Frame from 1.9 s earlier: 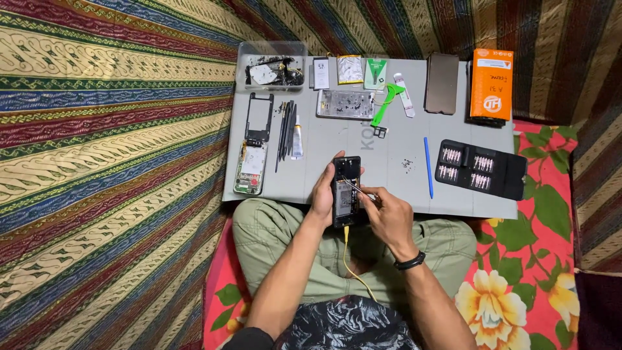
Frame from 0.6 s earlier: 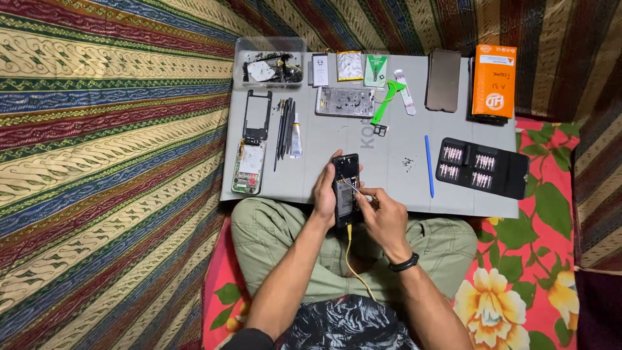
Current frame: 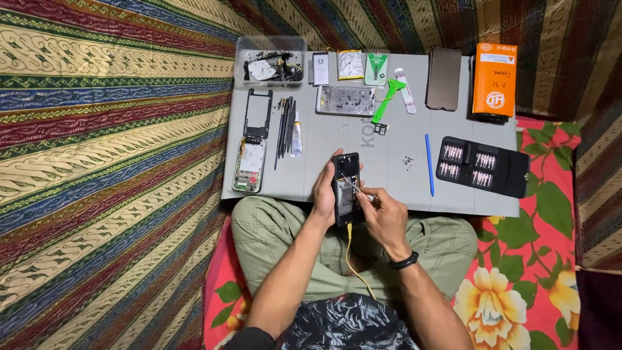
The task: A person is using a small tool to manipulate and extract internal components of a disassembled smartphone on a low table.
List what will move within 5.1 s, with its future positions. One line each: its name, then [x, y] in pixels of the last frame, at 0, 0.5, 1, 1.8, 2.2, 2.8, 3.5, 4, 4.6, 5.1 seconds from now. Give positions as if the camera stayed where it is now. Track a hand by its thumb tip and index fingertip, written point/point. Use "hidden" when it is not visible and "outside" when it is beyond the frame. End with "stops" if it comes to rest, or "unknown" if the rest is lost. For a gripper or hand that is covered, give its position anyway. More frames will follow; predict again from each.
metal tweezers: [363, 192] [362, 192] [362, 193] [362, 192] [364, 190] [364, 188] [362, 186] [363, 185] [387, 113] [397, 124]
right hand: [360, 195]/[360, 191] [359, 196]/[360, 192] [360, 196]/[360, 192] [361, 195]/[361, 191] [363, 195]/[362, 189] [364, 191]/[367, 190] [366, 190]/[364, 185] [367, 190]/[365, 185] [383, 117]/[388, 115] [395, 126]/[399, 122]

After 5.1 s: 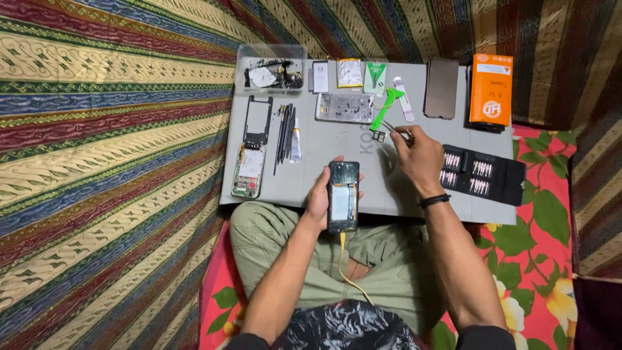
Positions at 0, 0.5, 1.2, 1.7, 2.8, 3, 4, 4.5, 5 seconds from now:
metal tweezers: [397, 132] [429, 171] [456, 161] stops
right hand: [394, 134]/[399, 130] [429, 173]/[431, 169] [456, 168]/[450, 158] [370, 177]/[373, 177] [372, 178]/[374, 180] [371, 177]/[371, 178] [375, 177]/[377, 174] stops

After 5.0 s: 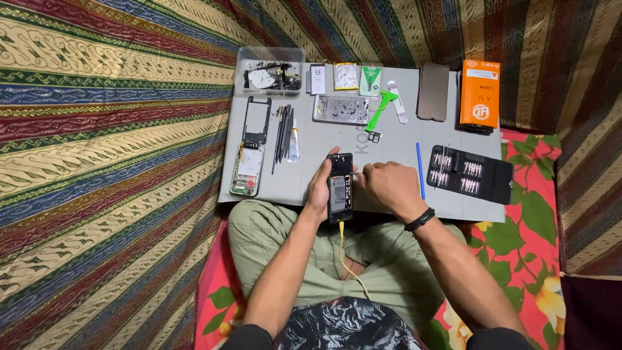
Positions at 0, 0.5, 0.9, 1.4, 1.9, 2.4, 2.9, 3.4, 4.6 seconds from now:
metal tweezers: [443, 159] [443, 159] [443, 159] [443, 159] [443, 159] [419, 168] [382, 182] [366, 186] [366, 186]
small screwdriver bit: [358, 172] [358, 174] [360, 172] [395, 165] [448, 162] hidden hidden hidden hidden
right hand: [368, 175]/[372, 176] [367, 178]/[371, 174] [367, 180]/[369, 169] [396, 174]/[397, 163] [442, 168]/[453, 159] [432, 164]/[436, 169] [371, 184]/[369, 180] [364, 190]/[364, 183] [364, 186]/[364, 184]

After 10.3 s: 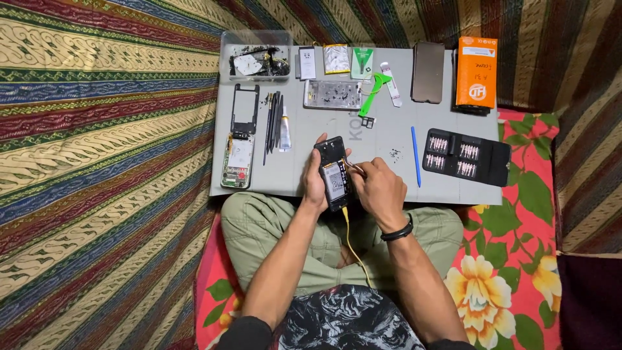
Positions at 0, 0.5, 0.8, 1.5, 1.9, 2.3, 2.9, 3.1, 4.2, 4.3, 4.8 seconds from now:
opened black smartphone: [335, 174] [335, 173] [336, 174] [335, 174] [338, 177] [343, 179] [343, 180] [341, 180] [346, 185] stops
metal tweezers: [359, 170] [358, 170] [359, 171] [360, 172] [362, 175] [372, 180] [372, 181] [373, 181] [380, 186] stops
yellow charging cable: [352, 250] [352, 250] [353, 251] [353, 250] [354, 252] [361, 249] [363, 242] [363, 245] [368, 252] [368, 252] [363, 250]
left hand: [313, 151]/[323, 135] [314, 153]/[324, 136] [314, 152]/[323, 136] [313, 152]/[323, 136] [313, 156]/[326, 138] [319, 167]/[334, 142] [320, 177]/[332, 146] [314, 171]/[328, 142] [314, 166]/[336, 141] [314, 167]/[336, 141] [321, 174]/[339, 147]
right hand: [354, 172]/[358, 172] [352, 171]/[357, 171] [353, 173]/[357, 171] [353, 173]/[357, 173] [357, 174]/[360, 175] [363, 176]/[364, 173] [363, 177]/[363, 174] [363, 178]/[364, 174] [374, 185]/[374, 179] stops

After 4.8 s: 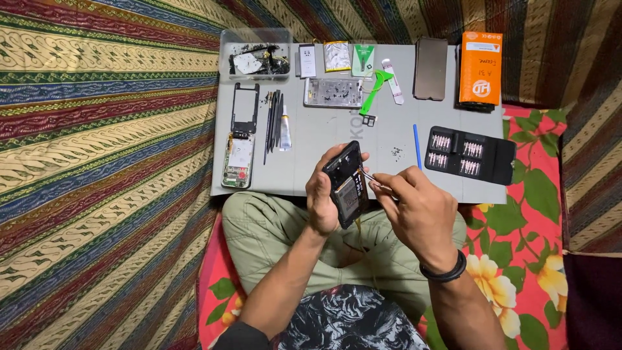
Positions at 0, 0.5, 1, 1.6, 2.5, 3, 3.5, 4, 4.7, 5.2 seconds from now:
opened black smartphone: [346, 185] [346, 185] [346, 185] [346, 184] [345, 182] [345, 183] [337, 175] [333, 166] [326, 163] [351, 166]
metal tweezers: [381, 186] [381, 185] [377, 183] [377, 183] [377, 182] [383, 177] [383, 159] [381, 158] [386, 166] [386, 166]
yellow charging cable: [363, 251] [367, 248] [372, 248] [369, 247] [369, 243] [376, 248] [377, 253] [378, 250] [361, 205] hidden
left hand: [320, 173]/[340, 146] [313, 169]/[337, 141] [306, 163]/[329, 137] [310, 165]/[331, 139] [312, 169]/[332, 140] [305, 163]/[328, 138] [294, 146]/[317, 128] [287, 138]/[310, 118] [279, 139]/[300, 117] [344, 134]/[329, 116]
right hand: [376, 183]/[375, 178] [374, 181]/[373, 177] [372, 179]/[371, 174] [371, 181]/[370, 176] [368, 177]/[368, 173] [376, 173]/[378, 167] [379, 159]/[384, 156] [378, 162]/[384, 156] [362, 206]/[372, 196] [371, 209]/[371, 205]

